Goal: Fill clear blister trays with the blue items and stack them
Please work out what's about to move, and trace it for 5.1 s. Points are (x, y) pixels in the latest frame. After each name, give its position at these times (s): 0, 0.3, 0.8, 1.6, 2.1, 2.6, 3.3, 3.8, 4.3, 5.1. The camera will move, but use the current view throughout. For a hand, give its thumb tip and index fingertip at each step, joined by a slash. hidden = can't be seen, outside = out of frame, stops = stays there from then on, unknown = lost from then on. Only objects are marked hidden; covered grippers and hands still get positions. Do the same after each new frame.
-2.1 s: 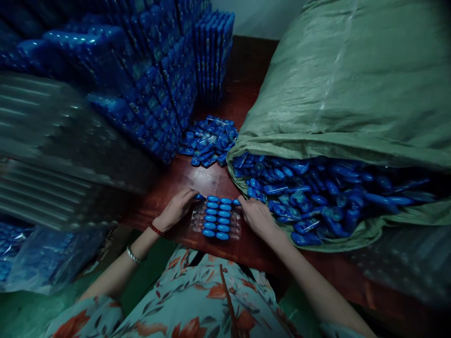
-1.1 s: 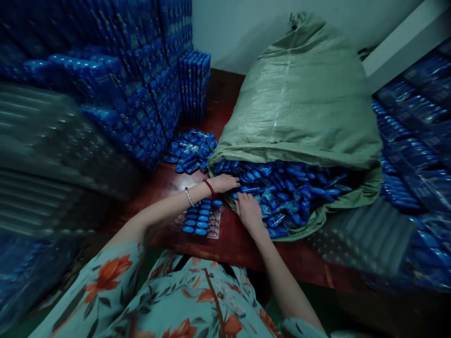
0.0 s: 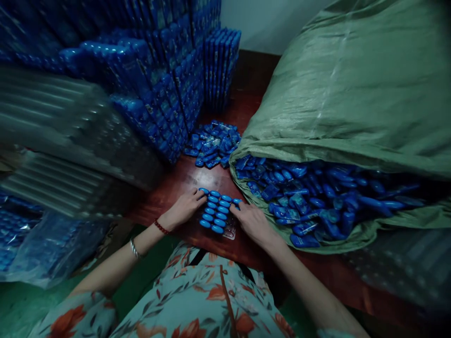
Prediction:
clear blister tray of blue items: (216, 213) (215, 213) (212, 212) (212, 212) (212, 212) (212, 212) (211, 213) (208, 211) (209, 207) (206, 207)
small blue packet: (201, 196) (201, 195) (190, 195) stops
small blue packet: (235, 207) (234, 206) (224, 201) stops
small blue packet: hidden hidden hidden (170, 210) (191, 200) (194, 203) (194, 202) (189, 202) (190, 198) (185, 200)
small blue packet: hidden hidden hidden (217, 167) (257, 203) (231, 218) (228, 213) (230, 211) (227, 205) (225, 204)
left hand: (200, 203)/(206, 202) (201, 202)/(207, 199) (204, 164)/(202, 156) (177, 207)/(173, 201) (193, 209)/(197, 208) (190, 212)/(198, 210) (197, 211)/(199, 214) (194, 210)/(198, 212) (194, 211)/(199, 210) (193, 164)/(199, 159)
right hand: (239, 212)/(230, 207) (238, 211)/(232, 199) (214, 161)/(211, 150) (220, 172)/(213, 170) (262, 203)/(264, 193) (238, 223)/(228, 221) (234, 218)/(224, 218) (236, 214)/(230, 209) (229, 211)/(224, 211) (223, 175)/(214, 162)

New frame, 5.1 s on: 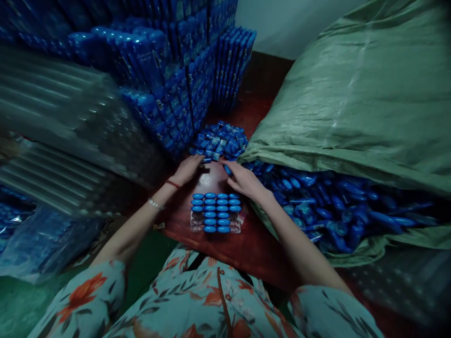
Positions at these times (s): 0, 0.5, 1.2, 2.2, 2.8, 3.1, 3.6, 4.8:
small blue packet: (205, 161) (189, 218) (196, 211) (193, 207) stops
small blue packet: (228, 170) (238, 216) (235, 219) (230, 215) stops
small blue packet: hidden hidden hidden hidden (188, 172) (174, 216) (191, 215) (192, 209)
small blue packet: hidden hidden hidden hidden (228, 165) (241, 225) (231, 223) (229, 216)
left hand: (198, 165)/(205, 160) (185, 222)/(190, 211) (197, 219)/(204, 215) (192, 172)/(199, 165) (188, 175)/(191, 167) (170, 220)/(170, 214) (191, 224)/(199, 219) (213, 143)/(213, 138)
right hand: (230, 179)/(221, 165) (242, 222)/(234, 211) (238, 222)/(231, 221) (232, 193)/(223, 188) (225, 169)/(224, 160) (249, 228)/(244, 220) (234, 227)/(229, 226) (213, 153)/(212, 153)

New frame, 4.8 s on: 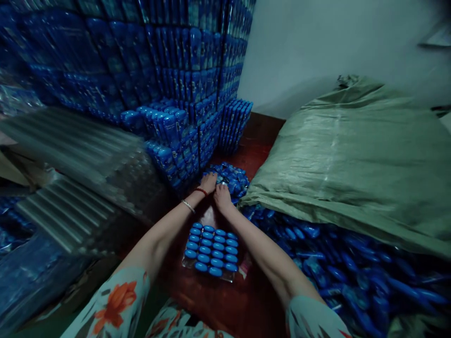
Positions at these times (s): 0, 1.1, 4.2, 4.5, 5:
clear blister tray of blue items: (212, 252) (212, 252) (240, 98) stops
small blue packet: (211, 177) (181, 268) hidden hidden hidden
small blue packet: (221, 182) (237, 284) hidden hidden hidden
left hand: (217, 183)/(217, 178) (175, 273)/(184, 259) (234, 137)/(230, 131) (208, 172)/(204, 167) (183, 172)/(176, 164)
right hand: (216, 193)/(215, 192) (244, 296)/(239, 283) (254, 79)/(250, 87) (241, 63)/(236, 67) (156, 129)/(159, 100)

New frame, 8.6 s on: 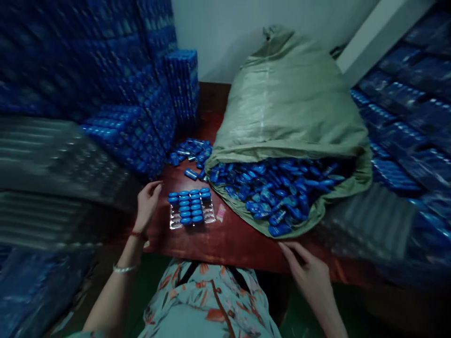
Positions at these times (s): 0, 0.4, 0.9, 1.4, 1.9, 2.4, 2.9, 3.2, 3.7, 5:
clear blister tray of blue items: (191, 208) (191, 208) (191, 208) (191, 208) (191, 208) (191, 208) (183, 208) (178, 202) stops
small blue packet: hidden (189, 172) (151, 203) (160, 205) (168, 206) (167, 202) (166, 204) (166, 201) (164, 197) (164, 197)
small blue packet: hidden (196, 174) (187, 168) (215, 206) (215, 209) (205, 206) (202, 202) (200, 199) (198, 194) (198, 194)
left hand: (163, 185)/(165, 183) (194, 177)/(190, 170) (154, 205)/(149, 202) (163, 212)/(165, 208) (167, 220)/(176, 213) (169, 216)/(176, 210) (164, 220)/(174, 213) (169, 216)/(176, 215) (164, 209)/(169, 206) (161, 220)/(163, 215)
right hand: (278, 247)/(275, 248) (198, 172)/(195, 173) (192, 169)/(190, 167) (218, 206)/(220, 198) (221, 213)/(224, 206) (213, 210)/(209, 206) (210, 206)/(202, 207) (204, 208)/(200, 209) (206, 205)/(202, 202) (217, 205)/(218, 203)

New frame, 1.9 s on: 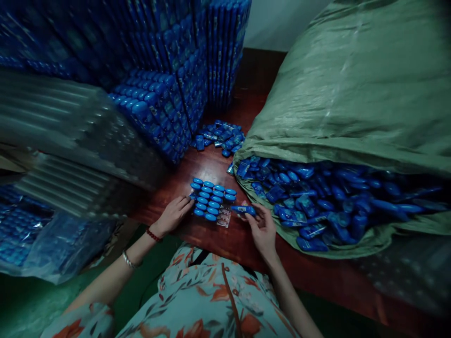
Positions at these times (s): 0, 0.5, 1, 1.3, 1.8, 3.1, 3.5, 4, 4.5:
clear blister tray of blue items: (210, 202) (210, 202) (208, 202) (204, 194) stops
small blue packet: (192, 196) (192, 193) (190, 194) (191, 191) (188, 184) stops
small blue packet: (243, 209) (232, 203) (228, 198) (226, 194) (223, 185) stops
small blue packet: hidden hidden hidden hidden hidden (238, 204) (247, 231) (247, 221) (228, 203)
left hand: (188, 208)/(196, 202) (190, 204)/(197, 199) (185, 207)/(195, 202) (191, 204)/(197, 204) (186, 197)/(191, 194) (182, 207)/(184, 203) (182, 204)/(192, 198) (186, 206)/(192, 208) (189, 206)/(192, 210)
right hand: (247, 214)/(251, 206) (238, 208)/(234, 202) (235, 203)/(225, 200) (228, 203)/(222, 203) (230, 200)/(226, 195) (243, 204)/(244, 201) (249, 221)/(242, 212) (250, 222)/(241, 216) (234, 206)/(226, 202)

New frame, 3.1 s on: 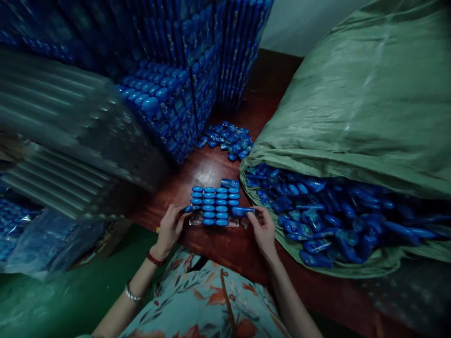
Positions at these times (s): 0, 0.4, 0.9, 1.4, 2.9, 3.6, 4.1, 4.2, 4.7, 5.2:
small blue packet: (187, 209) (193, 206) (194, 206) (195, 206) (193, 200) stops
small blue packet: (243, 211) (250, 240) (252, 230) (233, 209) (230, 204) stops
small blue packet: hidden hidden hidden hidden (195, 167) (191, 214) (190, 206) stops
small blue packet: hidden hidden hidden hidden (256, 211) (230, 216) (229, 209) stops
small blue packet: hidden hidden hidden hidden hidden hidden hidden hidden (214, 139) (176, 217)
small blue packet: hidden hidden hidden hidden hidden hidden hidden hidden (225, 143) (235, 224)
left hand: (186, 213)/(189, 208) (186, 210)/(197, 204) (191, 212)/(196, 214) (194, 212)/(196, 216) (194, 166)/(199, 160) (183, 220)/(194, 210) (184, 212)/(200, 204) (190, 199)/(205, 191) (218, 142)/(217, 137) (171, 221)/(168, 209)
right hand: (251, 213)/(251, 210) (254, 230)/(246, 221) (256, 233)/(246, 226) (240, 214)/(231, 209) (263, 211)/(261, 202) (239, 220)/(230, 220) (236, 208)/(226, 199) (239, 192)/(230, 183) (230, 150)/(225, 149) (247, 237)/(238, 228)

